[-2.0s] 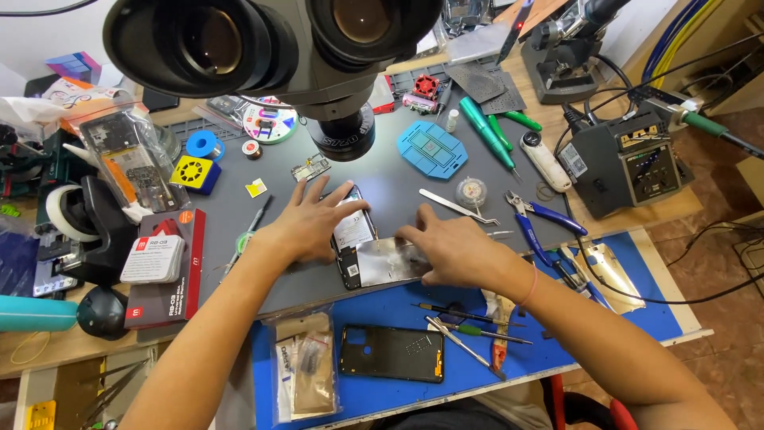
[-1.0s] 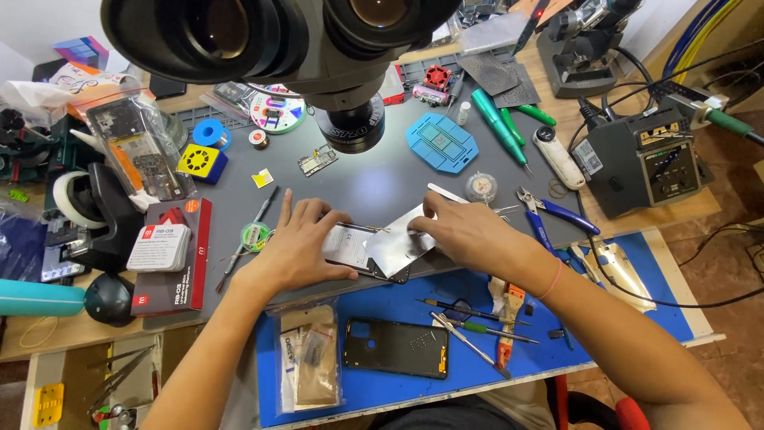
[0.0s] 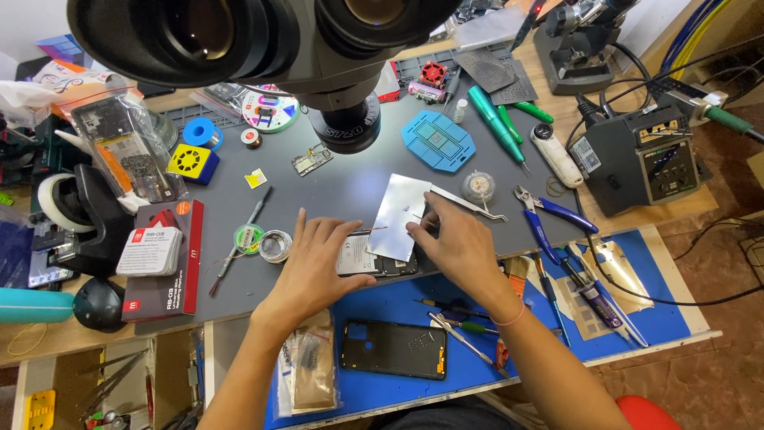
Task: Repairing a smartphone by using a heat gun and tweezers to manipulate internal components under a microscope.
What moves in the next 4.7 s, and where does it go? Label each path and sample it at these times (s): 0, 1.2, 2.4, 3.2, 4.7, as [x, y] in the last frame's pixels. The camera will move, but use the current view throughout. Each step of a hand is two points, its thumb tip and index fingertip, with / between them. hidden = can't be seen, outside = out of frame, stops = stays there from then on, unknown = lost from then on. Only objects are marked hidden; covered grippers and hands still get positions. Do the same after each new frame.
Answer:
black and gold precision knife: [454, 308] [454, 308] [454, 308] [454, 308] [428, 307]
left hand: [372, 282]/[361, 224] [374, 277]/[365, 234] [352, 257]/[352, 243] [383, 281]/[395, 273] [382, 289]/[388, 274]
right hand: [414, 228]/[426, 196] [453, 212]/[449, 191] [481, 306]/[482, 295] [505, 304]/[499, 298] [440, 329]/[433, 343]

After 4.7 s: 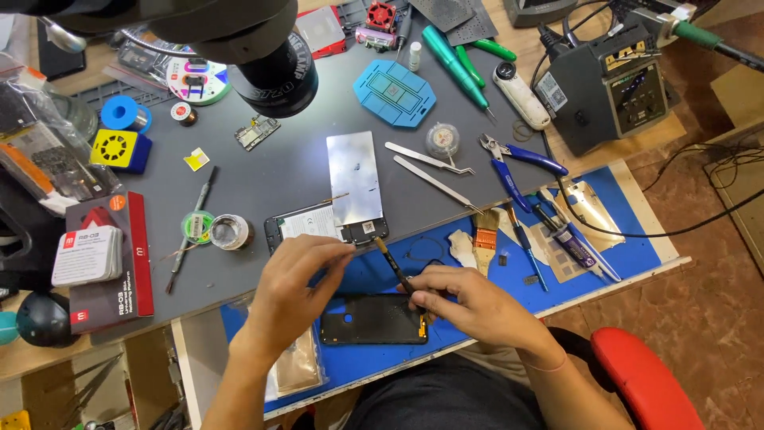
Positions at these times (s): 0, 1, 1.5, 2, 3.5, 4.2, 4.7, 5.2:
black and gold precision knife: [400, 275] [242, 213] [236, 215] [256, 230] [300, 256] [317, 270] [319, 275] [322, 276]
left hand: [347, 263]/[351, 248] [235, 214]/[247, 204] [262, 211]/[252, 202] [289, 224]/[270, 215] [318, 234]/[308, 228] [331, 239]/[326, 227] stops
right hand: [413, 296]/[409, 310] [490, 78]/[514, 37] outside unknown

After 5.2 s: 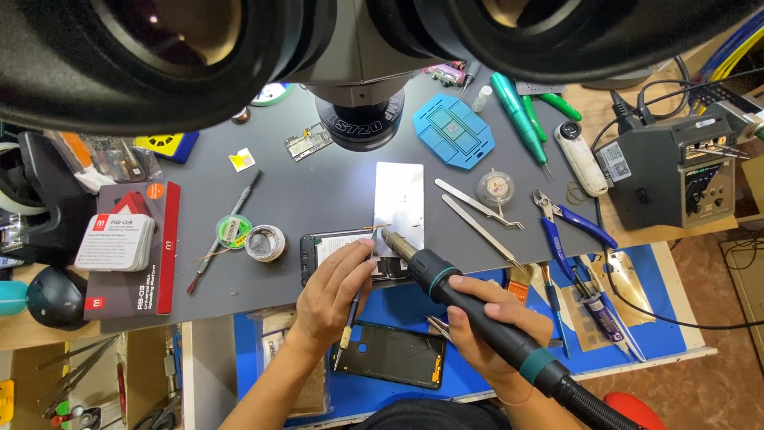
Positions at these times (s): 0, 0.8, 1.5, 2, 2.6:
black and teal heat gun: [487, 320] [486, 318] [493, 319] [525, 316] [560, 342]
right hand: [453, 315]/[488, 306] [454, 313]/[486, 303] [462, 312]/[507, 310] [497, 308]/[547, 312] [545, 331]/[603, 342]

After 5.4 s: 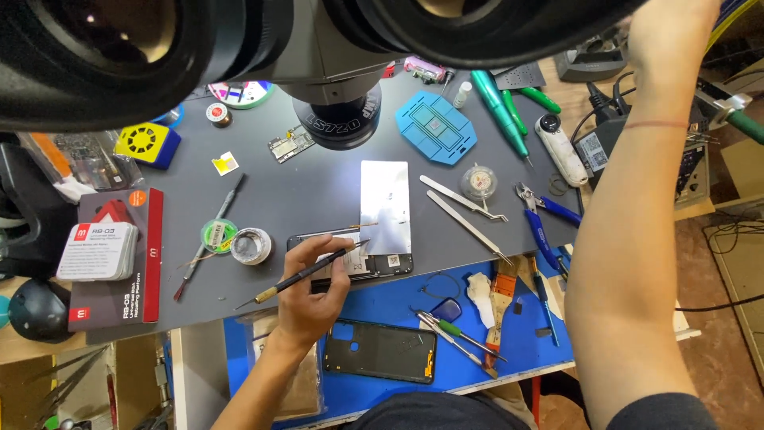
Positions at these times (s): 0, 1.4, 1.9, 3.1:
black and gold precision knife: [304, 274] [318, 308] [317, 307] [279, 290]
straight steel tweezers: [467, 226] [469, 190] [433, 225] [459, 230]
left hand: [341, 261]/[329, 235] [349, 277]/[349, 264] [351, 278]/[352, 268] [316, 265]/[304, 249]

